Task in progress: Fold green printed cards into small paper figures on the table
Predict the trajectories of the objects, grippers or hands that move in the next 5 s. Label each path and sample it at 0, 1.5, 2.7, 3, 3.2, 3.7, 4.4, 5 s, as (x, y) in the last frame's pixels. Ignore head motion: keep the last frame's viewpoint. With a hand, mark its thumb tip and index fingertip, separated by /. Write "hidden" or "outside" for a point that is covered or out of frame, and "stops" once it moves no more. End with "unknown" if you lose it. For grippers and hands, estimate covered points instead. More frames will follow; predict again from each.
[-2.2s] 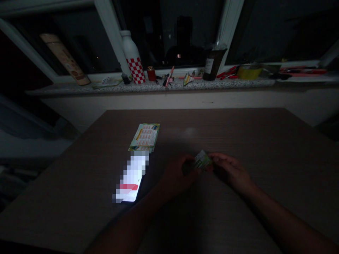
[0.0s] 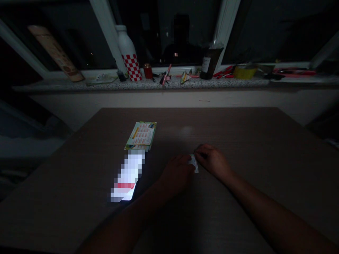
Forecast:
left hand: (193, 173)/(194, 172) (194, 169)/(194, 169) (194, 167)/(193, 167) (195, 168)/(195, 169) (193, 167)/(193, 168) (194, 167)/(194, 167) (189, 163)/(189, 155) (196, 168)/(196, 167)
right hand: (197, 154)/(195, 156) (203, 161)/(196, 158) (202, 168)/(202, 168) (204, 163)/(204, 165) (211, 159)/(212, 160) (202, 169)/(202, 171) (209, 164)/(209, 163) (203, 169)/(201, 168)

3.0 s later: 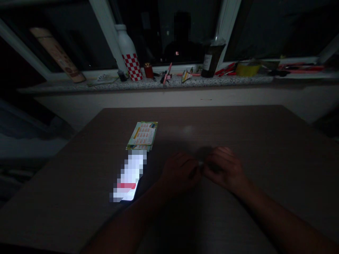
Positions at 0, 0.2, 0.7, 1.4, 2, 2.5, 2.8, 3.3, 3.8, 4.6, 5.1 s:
green printed card: (201, 164) (200, 164) (200, 166) (199, 160) (200, 163) (201, 160) (205, 164) (207, 168) (210, 175) (203, 165) (201, 167)
left hand: (196, 169)/(197, 170) (194, 168)/(194, 169) (196, 168)/(195, 168) (190, 164)/(190, 155) (197, 169)/(198, 168) (186, 162)/(187, 161) (193, 170)/(197, 159) (197, 172)/(198, 166) (197, 176)/(201, 172) (192, 169)/(198, 154) (190, 177)/(198, 174)
right hand: (206, 164)/(206, 165) (213, 159)/(214, 161) (204, 170)/(204, 172) (211, 165)/(211, 164) (204, 170)/(202, 169) (213, 164)/(211, 164) (212, 159)/(207, 156) (206, 158)/(201, 151) (204, 164)/(200, 158) (206, 164)/(202, 152) (204, 165)/(200, 160)

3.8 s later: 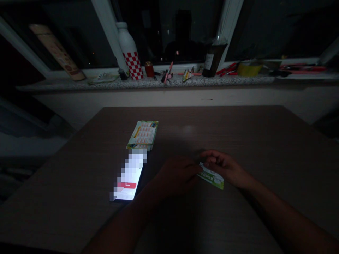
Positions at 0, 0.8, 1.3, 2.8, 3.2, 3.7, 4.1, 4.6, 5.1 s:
green printed card: (211, 176) (204, 165) (202, 167) (201, 159) (200, 149) (198, 153) stops
left hand: (198, 177)/(202, 172) (192, 169)/(199, 154) (191, 177)/(198, 174) (195, 166)/(196, 168) (194, 157)/(196, 158) (195, 158)/(193, 158) stops
right hand: (205, 165)/(201, 159) (207, 164)/(203, 152) (205, 166)/(200, 160) (209, 163)/(204, 158) (203, 160)/(200, 152) (203, 159)/(205, 156) (204, 158)/(205, 152) stops

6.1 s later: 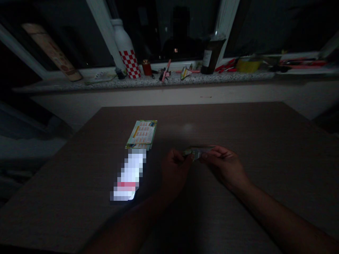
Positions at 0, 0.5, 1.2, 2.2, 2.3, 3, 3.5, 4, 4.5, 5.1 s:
green printed card: (197, 153) (195, 155) (194, 153) (194, 152) (194, 152) (191, 154) (187, 150) (192, 155) (197, 160) (194, 158)
left hand: (192, 155)/(182, 162) (195, 160)/(186, 150) (194, 158)/(185, 150) (194, 157)/(185, 151) (194, 157)/(185, 150) (198, 157)/(198, 154) (194, 152)/(193, 150) (198, 157)/(196, 158) (203, 161)/(200, 166) (201, 160)/(200, 161)
right hand: (203, 155)/(206, 149) (203, 156)/(211, 151) (202, 156)/(199, 160) (198, 159)/(197, 165) (198, 159)/(199, 166) (195, 165)/(199, 171) (192, 166)/(193, 170) (201, 154)/(202, 155) (205, 155)/(208, 159) (205, 154)/(207, 158)

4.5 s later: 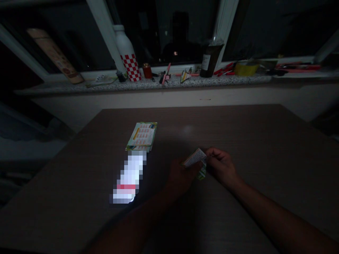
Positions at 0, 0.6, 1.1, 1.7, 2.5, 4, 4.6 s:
green printed card: (197, 162) (194, 160) (195, 161) (191, 156) (193, 159) (198, 154) (196, 155)
left hand: (203, 163)/(200, 168) (200, 162)/(199, 163) (202, 164)/(201, 164) (197, 157)/(198, 158) (199, 160)/(199, 160) (197, 160)/(196, 155) (198, 163)/(196, 157)
right hand: (204, 157)/(207, 161) (205, 156)/(206, 160) (203, 157)/(207, 162) (195, 164)/(201, 169) (203, 156)/(204, 159) (206, 156)/(205, 160) (202, 158)/(203, 164)

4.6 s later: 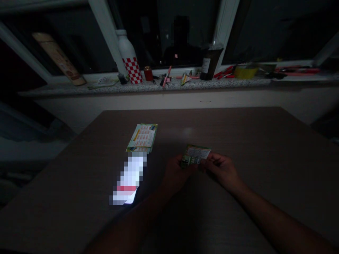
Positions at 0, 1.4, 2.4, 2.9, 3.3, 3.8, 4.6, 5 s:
left hand: (198, 165)/(196, 159) (193, 163)/(190, 150) (194, 167)/(197, 165) (190, 163)/(183, 152) (193, 161)/(191, 153) (192, 161)/(190, 153) (192, 161)/(191, 155) (193, 165)/(192, 161)
right hand: (201, 160)/(202, 166) (205, 162)/(204, 162) (207, 163)/(205, 163) (208, 159)/(208, 163) (204, 163)/(205, 164) (204, 162)/(205, 164) (203, 162)/(205, 163) (204, 161)/(207, 158)

